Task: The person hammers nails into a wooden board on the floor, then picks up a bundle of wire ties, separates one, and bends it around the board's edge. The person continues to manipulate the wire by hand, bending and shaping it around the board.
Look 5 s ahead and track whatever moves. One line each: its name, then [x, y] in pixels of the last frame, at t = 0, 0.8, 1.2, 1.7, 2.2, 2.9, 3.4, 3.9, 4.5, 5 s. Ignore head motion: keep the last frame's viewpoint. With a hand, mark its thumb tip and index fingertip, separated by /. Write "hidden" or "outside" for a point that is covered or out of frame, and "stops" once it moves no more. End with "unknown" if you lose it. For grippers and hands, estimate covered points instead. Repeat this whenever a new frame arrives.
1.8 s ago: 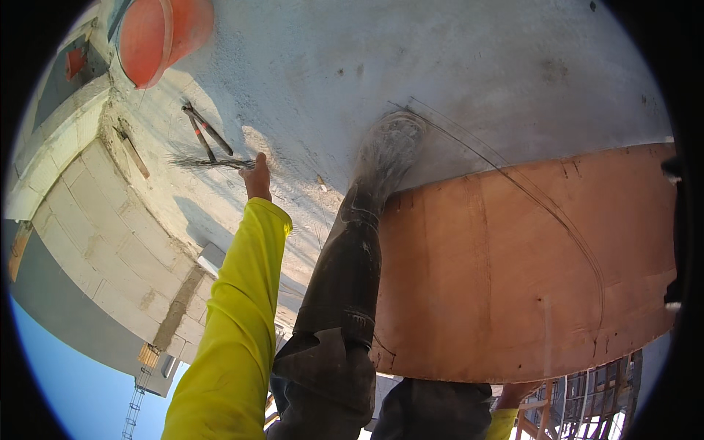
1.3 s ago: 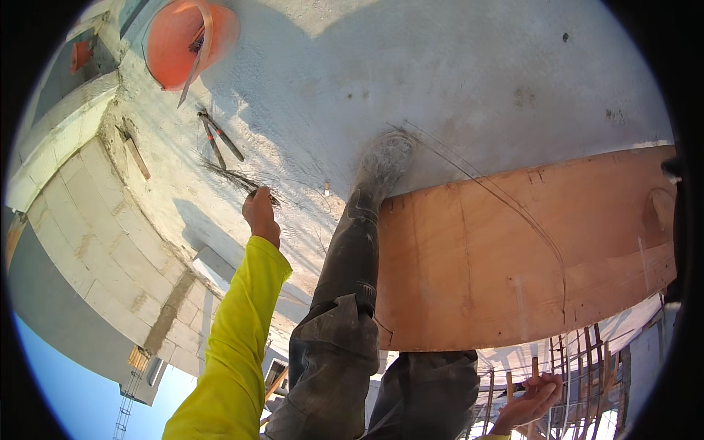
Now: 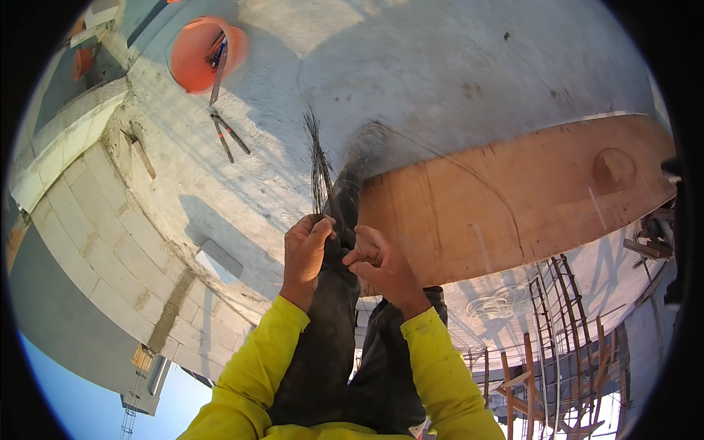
bundle of dark wire ties: [320, 176] [340, 178] [361, 181] [342, 158] [283, 57] [508, 39] stops
thin tie wire strands: hidden hidden hidden [376, 280] [545, 436] hidden hidden outside outside outside
left hand: [327, 220]/[333, 221] [344, 243]/[351, 248] [356, 243]/[360, 248] [314, 223]/[330, 231] [292, 93]/[306, 109] unknown
right hand: [355, 261]/[357, 231] [361, 256]/[356, 247] [373, 267]/[363, 269] [356, 362]/[369, 356] outside unknown

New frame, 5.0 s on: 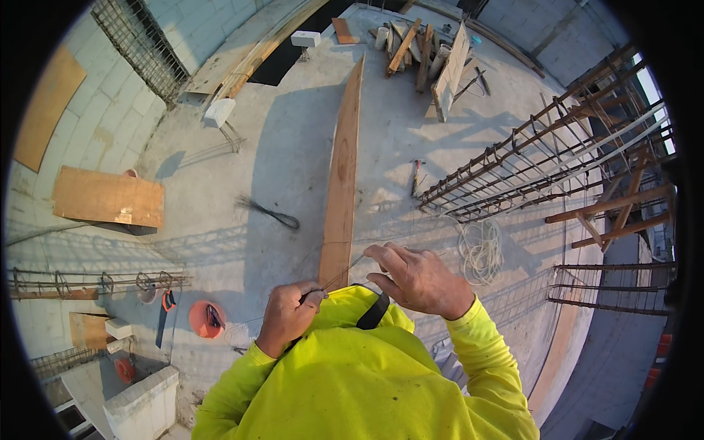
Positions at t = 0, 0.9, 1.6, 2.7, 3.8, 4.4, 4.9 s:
thin tie wire strands: [340, 275] [351, 284] [324, 271] [320, 275] [320, 271] [312, 280] [293, 248]
left hand: [317, 294]/[319, 295] [337, 297]/[339, 294] [318, 280]/[325, 277] [306, 276]/[310, 270] [313, 281]/[318, 280] [305, 282]/[308, 282] [286, 251]/[292, 258]
right hand: [376, 283]/[371, 252] [363, 259]/[351, 238] [347, 278]/[330, 266] [330, 290]/[327, 286] [329, 274]/[325, 261] [326, 290]/[332, 280] [302, 239]/[301, 232]

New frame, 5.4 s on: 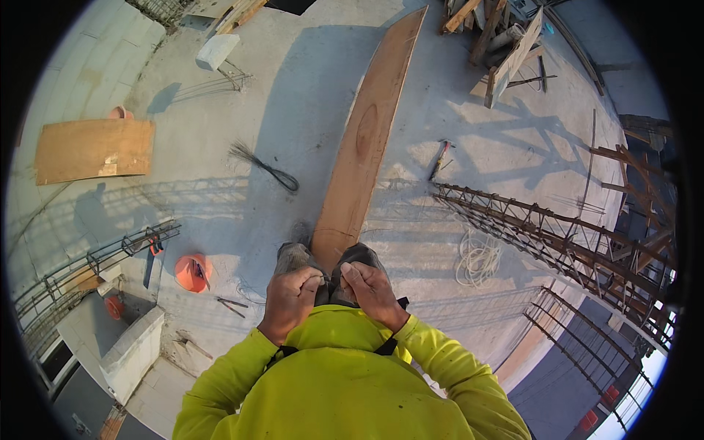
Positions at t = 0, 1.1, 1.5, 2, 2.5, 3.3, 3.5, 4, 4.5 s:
thin tie wire strands: [267, 304] [272, 223] [309, 194] [315, 182] [318, 170] [322, 146] [321, 150] stops
left hand: [317, 280]/[317, 281] [326, 227]/[327, 221] [346, 181]/[346, 183] [354, 171]/[354, 173] [358, 166]/[360, 166] [358, 157]/[363, 156] stops
right hand: [341, 273]/[343, 286] [347, 218]/[355, 227] [366, 172]/[360, 178] [370, 163]/[364, 167] [386, 168]/[382, 168] stops

